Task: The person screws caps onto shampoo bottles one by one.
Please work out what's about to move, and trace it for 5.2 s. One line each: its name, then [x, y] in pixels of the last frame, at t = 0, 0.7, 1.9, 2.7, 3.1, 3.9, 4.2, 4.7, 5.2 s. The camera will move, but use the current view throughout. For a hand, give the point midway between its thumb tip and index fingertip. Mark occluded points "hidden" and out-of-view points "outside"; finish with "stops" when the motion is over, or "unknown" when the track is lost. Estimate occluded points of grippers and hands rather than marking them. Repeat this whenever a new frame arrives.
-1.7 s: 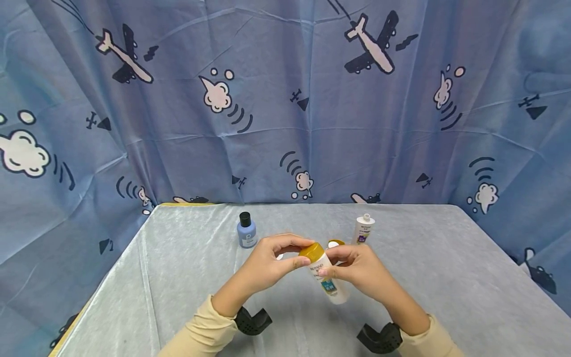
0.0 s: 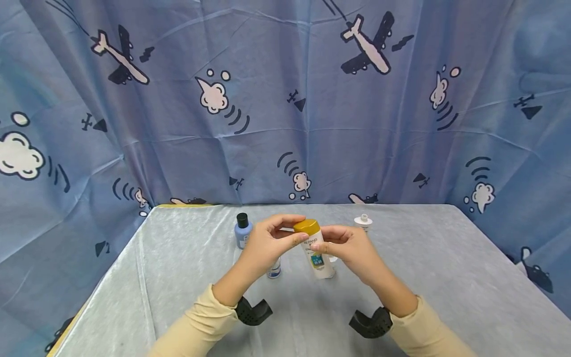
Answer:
white shampoo bottle with teal label and gold cap: [316, 251] [307, 215] [300, 231] stops
gold bottle cap: [335, 245] [335, 245] [335, 245] [335, 245] [335, 245] [336, 245] [336, 245] [337, 230] [321, 224]
left hand: [316, 227] [314, 197] [309, 214] [341, 223] [346, 229] [343, 243] [344, 244] [346, 228] [332, 222]
right hand: [321, 238] [313, 207] [313, 218] [361, 195] [379, 210] [370, 227] [369, 227] [370, 222] [362, 219]

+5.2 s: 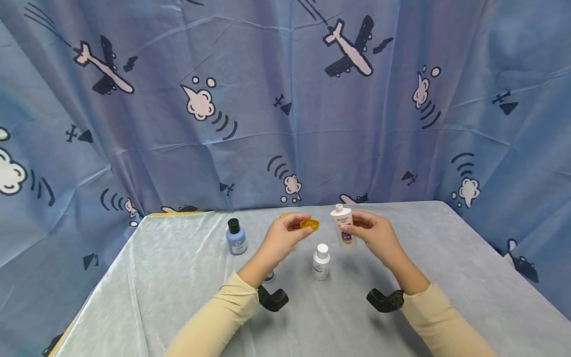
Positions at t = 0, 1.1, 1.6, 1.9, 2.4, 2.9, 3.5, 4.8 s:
white shampoo bottle with purple label: [344, 226] [317, 266] [315, 274] stops
gold bottle cap: [310, 225] [287, 245] [291, 256] stops
left hand: [321, 223] [298, 241] [303, 251] [304, 254] [306, 252] [304, 256] [304, 255] [307, 258]
right hand: [351, 219] [315, 258] [311, 267] stops

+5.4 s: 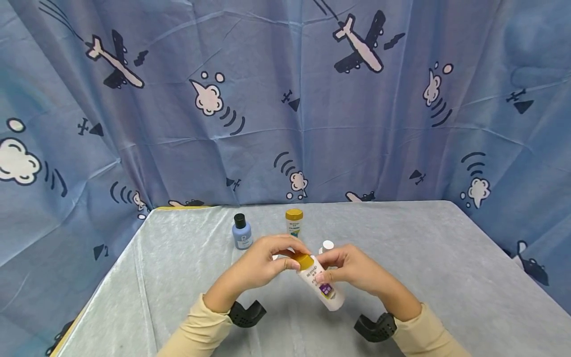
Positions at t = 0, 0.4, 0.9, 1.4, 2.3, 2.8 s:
white shampoo bottle with purple label: [323, 285] [320, 265] [319, 263] [322, 274] [321, 275] [349, 217]
gold bottle cap: [304, 262] [301, 247] [302, 245] [304, 251] [304, 252] [347, 193]
left hand: [316, 260] [311, 245] [314, 245] [316, 249] [317, 250] [300, 229]
right hand: [321, 272] [317, 258] [317, 257] [322, 262] [321, 265] [356, 208]

